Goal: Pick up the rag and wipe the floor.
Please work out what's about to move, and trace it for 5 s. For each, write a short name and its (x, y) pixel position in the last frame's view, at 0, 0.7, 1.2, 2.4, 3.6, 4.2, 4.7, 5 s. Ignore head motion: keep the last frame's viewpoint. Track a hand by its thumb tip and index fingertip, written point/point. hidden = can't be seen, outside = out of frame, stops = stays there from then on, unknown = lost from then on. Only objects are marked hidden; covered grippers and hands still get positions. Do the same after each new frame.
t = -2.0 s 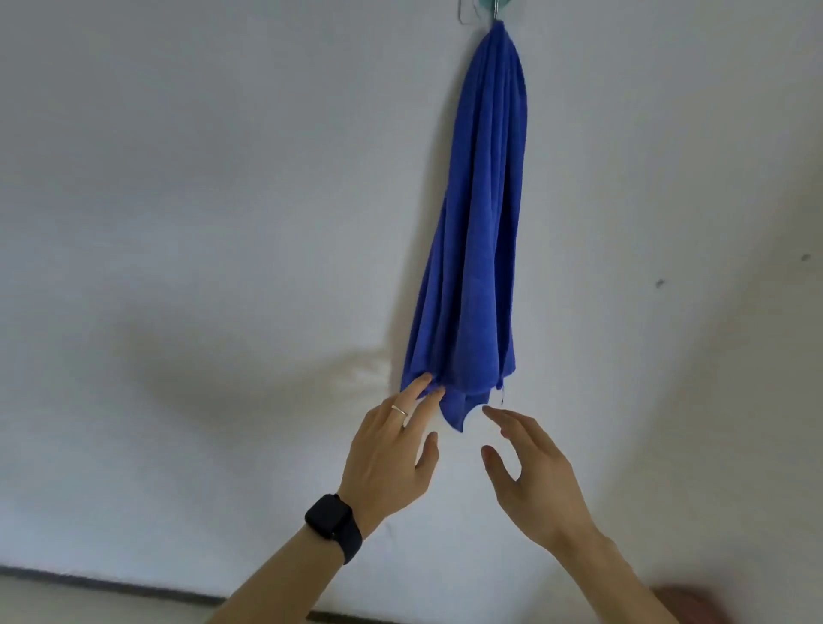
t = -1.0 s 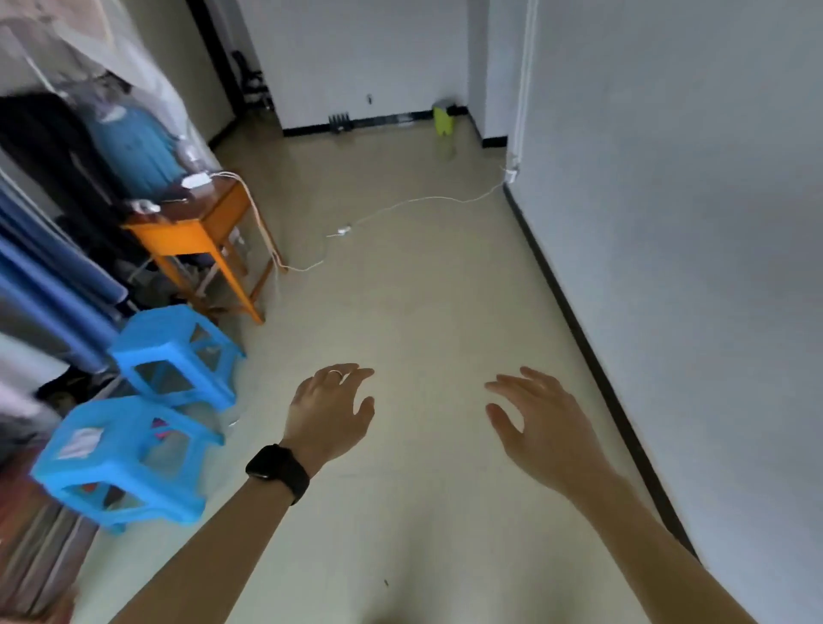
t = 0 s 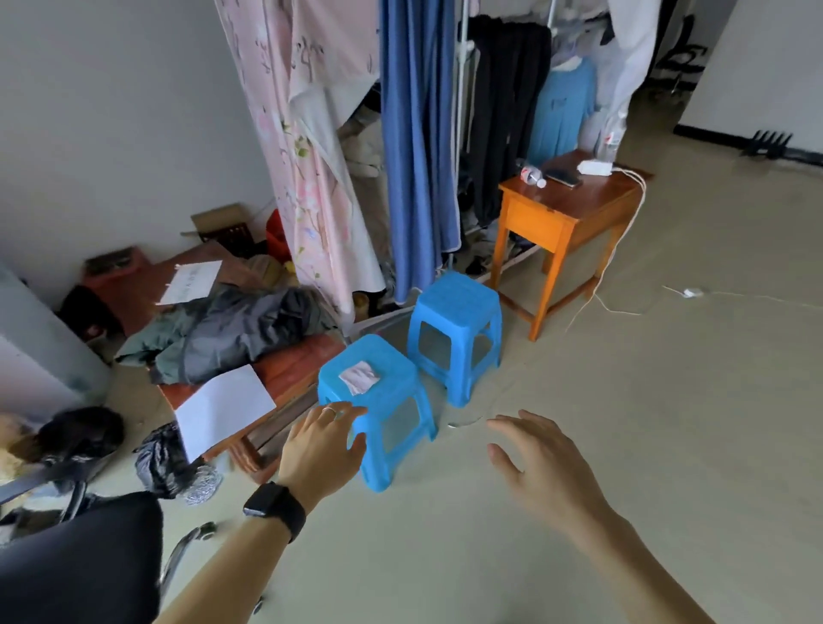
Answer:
small pale lilac rag: (359, 377) (359, 377) (359, 377) (390, 372) (708, 442) outside outside outside
left hand: (361, 430)/(364, 402) (308, 348)/(308, 338) (326, 369)/(322, 355) (350, 370)/(347, 362) (695, 371)/(732, 370) outside outside outside
right hand: (493, 444)/(489, 419) (366, 340)/(367, 336) (356, 366)/(357, 356) (398, 369)/(389, 370) (709, 467)/(723, 433) outside outside outside

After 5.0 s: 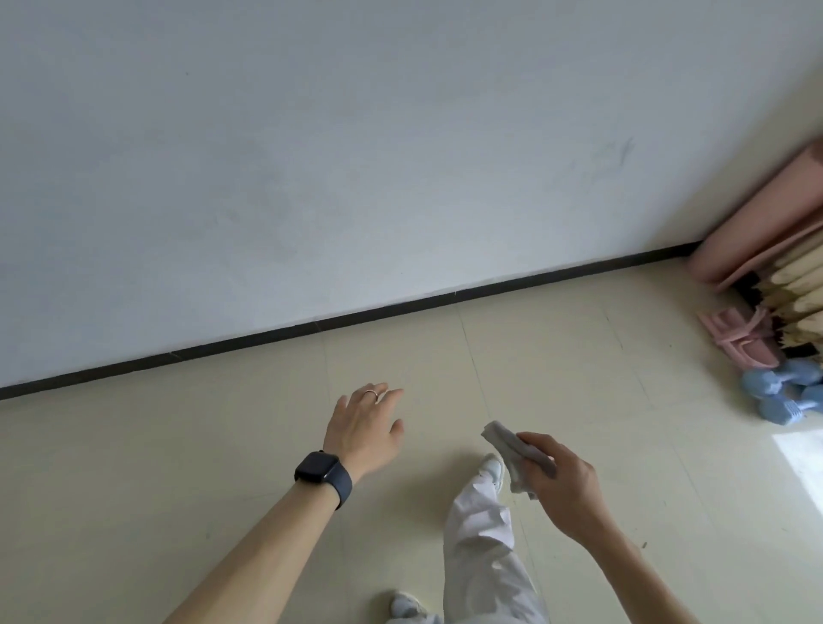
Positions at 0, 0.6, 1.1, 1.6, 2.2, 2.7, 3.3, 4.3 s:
small pale lilac rag: (513, 452) (497, 374) (492, 368) (492, 317) (522, 335) (446, 377) (491, 408) (474, 345)
left hand: (398, 414)/(400, 384) (442, 349)/(439, 338) (439, 367)/(438, 355) (432, 360)/(425, 340) stops
right hand: (520, 462)/(512, 448) (505, 377)/(498, 369) (497, 369)/(494, 363) (487, 324)/(494, 316) (520, 345)/(523, 333) (460, 391)/(446, 377) (481, 426)/(491, 405) (476, 359)/(475, 343)

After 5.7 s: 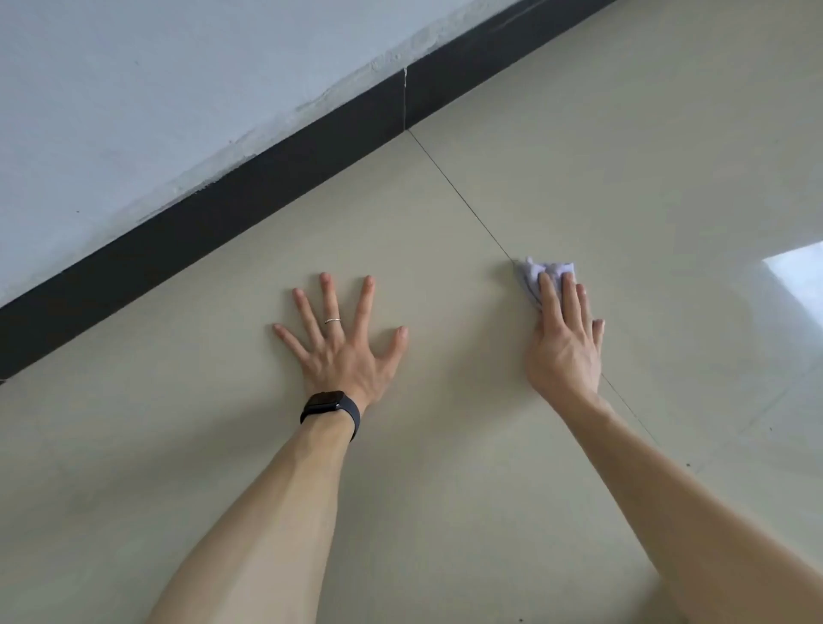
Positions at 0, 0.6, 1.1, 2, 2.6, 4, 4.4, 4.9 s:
small pale lilac rag: (549, 279) (601, 420) (631, 457) (395, 430) (448, 301) (210, 336) (304, 365) (306, 416)
left hand: (399, 330)/(362, 280) (344, 454)/(330, 395) (344, 452)/(331, 394) (215, 419)/(193, 367) (212, 415)/(187, 365) stops
right hand: (554, 336)/(551, 274) (580, 470)/(603, 410) (604, 509)/(634, 450) (431, 474)/(398, 426) (441, 333)/(455, 292) (254, 353)/(200, 330) (339, 397)/(301, 362) (331, 453)/(298, 416)

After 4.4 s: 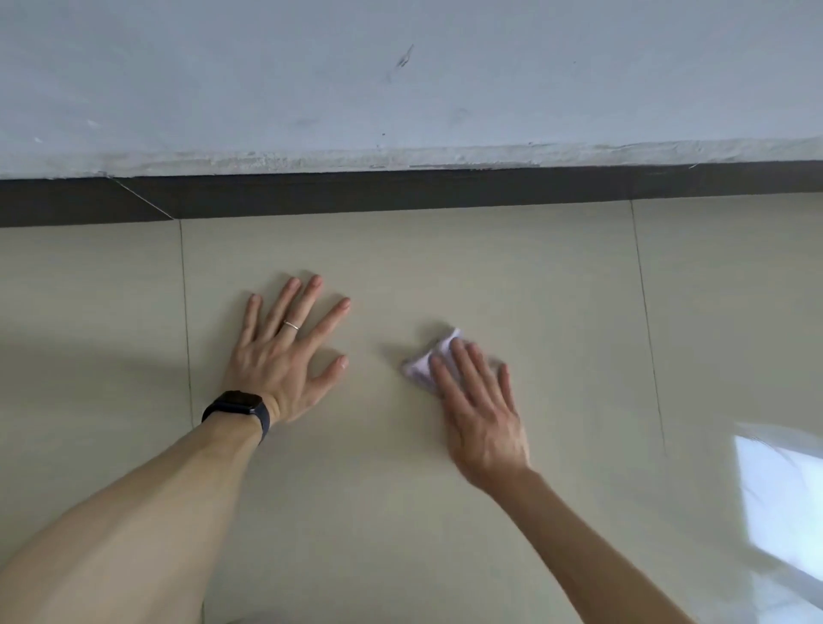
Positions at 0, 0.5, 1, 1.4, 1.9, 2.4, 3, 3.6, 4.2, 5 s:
small pale lilac rag: (438, 360) (422, 409) (505, 479) (478, 547) (427, 583) (382, 443) (418, 255) (249, 310) (244, 464) outside
left hand: (340, 357)/(339, 297) (340, 359)/(342, 301) (339, 359)/(337, 303) (337, 508)/(354, 457) (339, 512)/(358, 461) (159, 395)/(147, 335) (140, 381)/(128, 326) (137, 378)/(123, 322) (140, 380)/(130, 330) outside
right hand: (453, 405)/(441, 358) (428, 453)/(417, 405) (494, 523)/(510, 474) (473, 592)/(488, 546) outside/(442, 585) (394, 487)/(392, 439) (400, 281)/(424, 247) (253, 347)/(249, 299) (260, 507)/(234, 459) (131, 619)/(50, 620)

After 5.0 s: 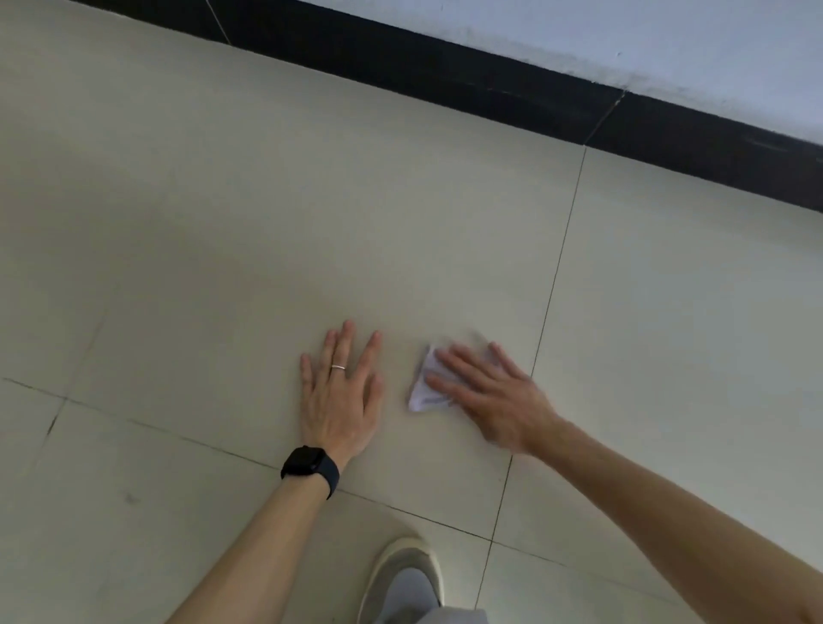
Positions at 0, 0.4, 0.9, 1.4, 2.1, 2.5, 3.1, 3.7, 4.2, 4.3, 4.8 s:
small pale lilac rag: (436, 381) (368, 408) (475, 193) (555, 140) (342, 235) (317, 283) (217, 252) (160, 237) (243, 97) (248, 75) (43, 188)
left hand: (374, 377)/(371, 336) (320, 350)/(317, 311) (298, 265)/(277, 225) (298, 264)/(277, 223) (291, 261)/(274, 221) (196, 364)/(158, 330) (153, 390)/(136, 354) (80, 319)/(33, 295) (61, 269)/(13, 248) (60, 268)/(14, 247) (67, 274)/(17, 250)
right hand: (465, 399)/(435, 366) (404, 428)/(360, 408) (469, 223)/(475, 186) (521, 146)/(561, 148) (358, 260)/(343, 229) (336, 305)/(317, 270) (228, 278)/(215, 243) (178, 253)/(156, 225) (240, 120)/(248, 90) (239, 97)/(258, 72) (67, 197)/(39, 179)

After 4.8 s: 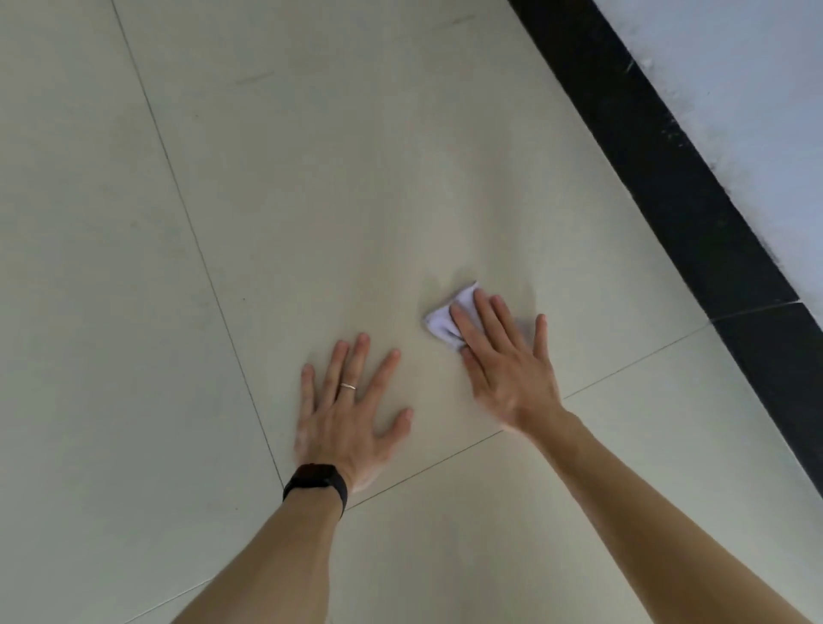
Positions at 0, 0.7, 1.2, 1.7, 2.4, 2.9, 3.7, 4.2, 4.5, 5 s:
small pale lilac rag: (458, 318) (477, 610) outside outside outside hidden hidden hidden hidden outside
left hand: (403, 408)/(387, 348) (405, 405)/(390, 351) outside outside outside unknown
right hand: (470, 347)/(462, 305) outside/(482, 594) outside outside outside unknown

